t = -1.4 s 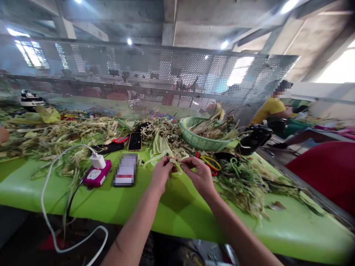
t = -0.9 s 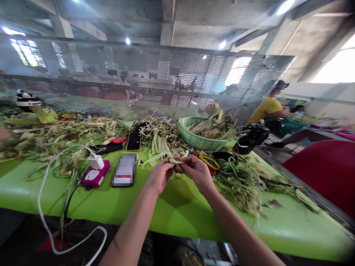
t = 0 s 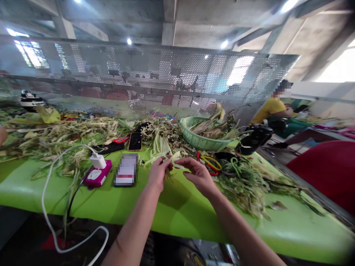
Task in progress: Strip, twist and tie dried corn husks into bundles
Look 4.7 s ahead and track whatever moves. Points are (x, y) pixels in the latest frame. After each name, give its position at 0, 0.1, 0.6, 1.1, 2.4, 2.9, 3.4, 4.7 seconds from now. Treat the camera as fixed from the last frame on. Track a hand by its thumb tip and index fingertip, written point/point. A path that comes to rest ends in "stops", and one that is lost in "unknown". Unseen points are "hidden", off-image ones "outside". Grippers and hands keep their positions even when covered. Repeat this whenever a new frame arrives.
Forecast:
small pale green corn husk bundle: (172, 160) (173, 160) (181, 163) (174, 161) (182, 166) (182, 164) (178, 163) (174, 158)
left hand: (173, 159)/(171, 157) (174, 160)/(173, 157) (185, 167)/(184, 168) (178, 162)/(175, 161) (185, 167)/(184, 165) (182, 165)/(183, 165) (182, 165)/(181, 165) (181, 162)/(175, 156)
right hand: (183, 172)/(179, 164) (180, 171)/(178, 167) (185, 161)/(187, 162) (179, 166)/(183, 165) (183, 163)/(185, 164) (185, 161)/(182, 164) (181, 164)/(177, 158) (177, 158)/(178, 159)

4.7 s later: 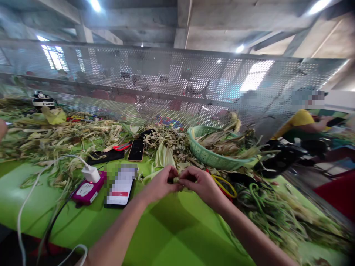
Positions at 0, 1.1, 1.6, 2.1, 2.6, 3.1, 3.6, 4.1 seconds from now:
small pale green corn husk bundle: (176, 180) (177, 180) (174, 175) (177, 180) (179, 178) (179, 176) (179, 174) (179, 172)
left hand: (185, 187)/(179, 177) (185, 190)/(178, 179) (182, 177)/(175, 174) (179, 178)/(178, 179) (176, 181)/(176, 183) (178, 177)/(181, 182) (176, 177)/(179, 175) (175, 174)/(176, 174)
right hand: (180, 180)/(181, 181) (180, 181)/(178, 183) (176, 186)/(174, 168) (180, 182)/(180, 172) (186, 180)/(183, 173) (185, 177)/(183, 167) (190, 170)/(188, 166) (184, 174)/(187, 179)

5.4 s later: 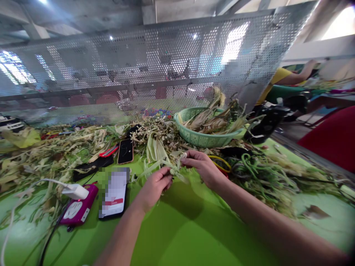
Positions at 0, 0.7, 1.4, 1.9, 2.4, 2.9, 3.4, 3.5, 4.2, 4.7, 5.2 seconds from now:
small pale green corn husk bundle: (174, 169) (163, 163) (168, 164) (167, 164) (167, 167) (162, 170) (171, 163) (171, 163) (174, 168) (172, 169) (169, 169)
left hand: (173, 175)/(178, 175) (165, 167)/(161, 158) (168, 166)/(174, 162) (166, 164)/(172, 165) (167, 167)/(169, 172) (164, 166)/(167, 173) (175, 172)/(178, 169) (175, 172)/(179, 168) (181, 179)/(186, 177) (171, 170)/(175, 172) (171, 171)/(171, 171)
right hand: (180, 160)/(183, 163) (169, 177)/(168, 174) (169, 176)/(170, 179) (169, 183)/(169, 187) (175, 165)/(171, 161) (173, 168)/(174, 171) (174, 164)/(176, 166) (175, 164)/(177, 166) (174, 168)/(179, 170) (179, 159)/(179, 155) (176, 164)/(177, 163)

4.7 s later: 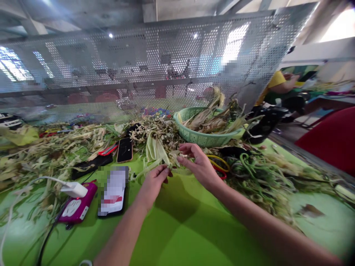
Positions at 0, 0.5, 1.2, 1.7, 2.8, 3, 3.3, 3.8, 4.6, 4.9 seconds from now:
small pale green corn husk bundle: (172, 168) (169, 168) (166, 165) (164, 164) (167, 169) (167, 169) (170, 167) (172, 168) (167, 167) (165, 167)
left hand: (171, 169)/(174, 170) (170, 169)/(171, 170) (169, 168)/(169, 165) (166, 164)/(167, 164) (175, 174)/(178, 167) (176, 174)/(178, 167) (175, 174)/(178, 166) (179, 178)/(181, 168) (170, 169)/(171, 167) (168, 168)/(166, 166)
right hand: (178, 158)/(179, 154) (176, 163)/(177, 162) (171, 172)/(171, 175) (169, 170)/(170, 172) (175, 165)/(174, 166) (175, 164)/(174, 169) (174, 168)/(173, 167) (172, 165)/(174, 166) (173, 168)/(174, 170) (174, 164)/(175, 163)

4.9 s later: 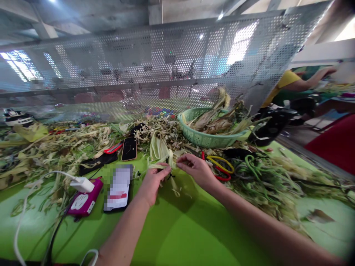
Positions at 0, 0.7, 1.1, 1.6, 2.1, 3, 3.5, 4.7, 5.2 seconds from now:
left hand: (172, 168)/(169, 166) (172, 165)/(170, 167) (168, 162)/(167, 166) (172, 166)/(170, 165) (173, 168)/(171, 167) (179, 177)/(178, 174) (166, 164)/(163, 163) (173, 167)/(171, 167) (171, 171)/(173, 168)
right hand: (178, 164)/(179, 162) (174, 171)/(173, 172) (173, 174)/(173, 176) (173, 173)/(175, 175) (177, 164)/(177, 163) (175, 167)/(180, 168) (175, 168)/(172, 166) (174, 166)/(176, 165) (173, 170)/(174, 169)

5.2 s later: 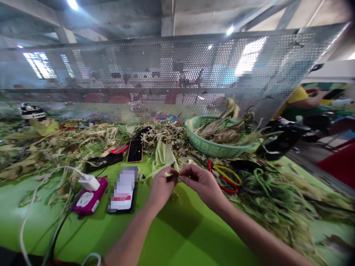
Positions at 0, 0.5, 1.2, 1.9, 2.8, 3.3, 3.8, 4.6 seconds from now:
left hand: (178, 177)/(180, 175) (179, 173)/(180, 173) (177, 174)/(178, 178) (180, 175)/(182, 182) (177, 170)/(176, 177) (178, 176)/(178, 172) stops
right hand: (180, 177)/(181, 176) (184, 171)/(185, 165) (182, 175)/(181, 175) (183, 176)/(184, 175) (180, 178)/(179, 181) (183, 175)/(183, 175) stops

